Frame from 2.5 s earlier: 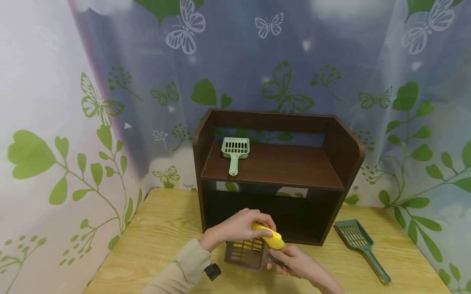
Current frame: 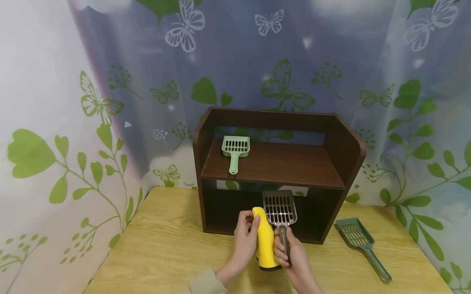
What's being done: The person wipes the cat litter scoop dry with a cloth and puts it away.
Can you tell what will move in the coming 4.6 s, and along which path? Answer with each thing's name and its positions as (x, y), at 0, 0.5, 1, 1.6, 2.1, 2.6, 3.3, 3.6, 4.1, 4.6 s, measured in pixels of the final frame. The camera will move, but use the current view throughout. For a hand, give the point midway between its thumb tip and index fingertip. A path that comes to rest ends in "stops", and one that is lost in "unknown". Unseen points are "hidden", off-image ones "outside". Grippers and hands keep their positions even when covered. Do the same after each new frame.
yellow cloth with dark trim: (265, 240) (263, 240) (248, 227) (244, 226) (239, 241) stops
brown litter scoop: (281, 219) (281, 221) (269, 233) (266, 242) (280, 232) (296, 211) (289, 155) (279, 151) (274, 152) (272, 153)
left hand: (257, 211) (254, 209) (246, 196) (248, 200) (242, 205) stops
right hand: (280, 225) (281, 229) (276, 244) (278, 251) (291, 243) (304, 223) (292, 166) (279, 158) (271, 155) (275, 160)

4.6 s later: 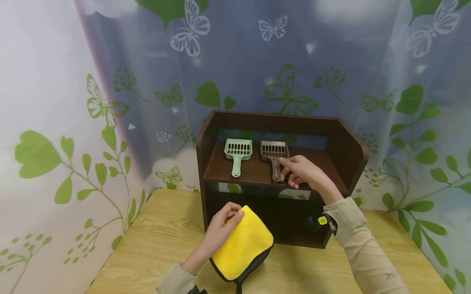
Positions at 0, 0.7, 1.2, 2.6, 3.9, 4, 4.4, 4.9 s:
dark green litter scoop: (362, 243) (362, 243) (362, 243) (361, 243) (369, 249) (366, 252) (348, 256) (314, 241)
right hand: (277, 163) (319, 179) (354, 211) (359, 249) (368, 262) (364, 265) (348, 268) (315, 253)

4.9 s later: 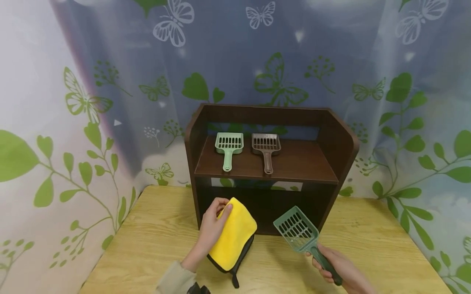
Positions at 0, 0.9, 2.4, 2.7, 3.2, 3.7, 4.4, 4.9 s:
yellow cloth with dark trim: (233, 237) (236, 203) (213, 212) (223, 236) (229, 234) (236, 206) (237, 208) (233, 208)
dark green litter scoop: (303, 238) (263, 224) (263, 223) (268, 218) (263, 221) (270, 224) stops
left hand: (233, 201) (250, 199) (248, 203) (245, 205) (249, 195) (271, 210) (261, 231) (248, 226)
right hand: (307, 244) (265, 227) (267, 226) (272, 222) (267, 225) (268, 226) (273, 226) (275, 229)

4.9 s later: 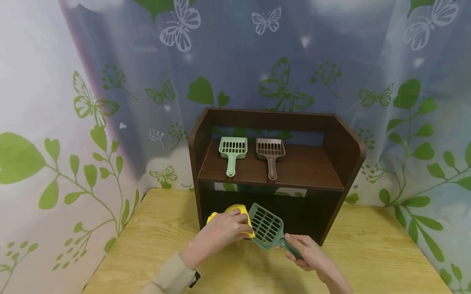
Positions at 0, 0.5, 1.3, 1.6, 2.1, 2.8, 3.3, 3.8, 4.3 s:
yellow cloth with dark trim: (235, 212) (221, 243) (237, 238) (239, 235) (238, 241) (236, 229) (264, 233) (255, 225) (240, 225)
dark green litter scoop: (272, 233) (275, 228) (268, 226) (263, 231) (271, 227) (263, 241) (256, 252) (262, 247) (268, 243)
left hand: (251, 231) (242, 215) (241, 197) (248, 191) (243, 202) (253, 199) (272, 224) (262, 210) (248, 199)
right hand: (278, 235) (281, 232) (275, 233) (272, 238) (279, 233) (275, 244) (268, 252) (274, 247) (280, 243)

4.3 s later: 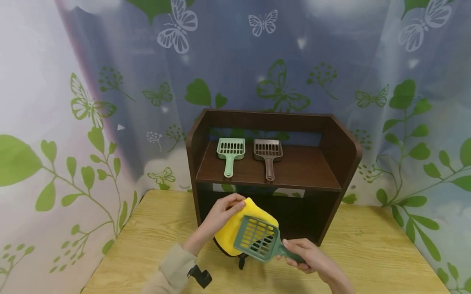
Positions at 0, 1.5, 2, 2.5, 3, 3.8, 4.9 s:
yellow cloth with dark trim: (238, 225) (264, 242) (261, 238) (253, 228) (248, 230) (239, 245) (225, 248)
dark green litter scoop: (266, 243) (281, 221) (282, 223) (283, 234) (301, 234) (320, 171) (308, 158)
left hand: (246, 200) (254, 212) (252, 206) (244, 198) (235, 198) (227, 209) (214, 212)
right hand: (278, 244) (280, 227) (283, 232) (286, 243) (306, 243) (321, 186) (308, 167)

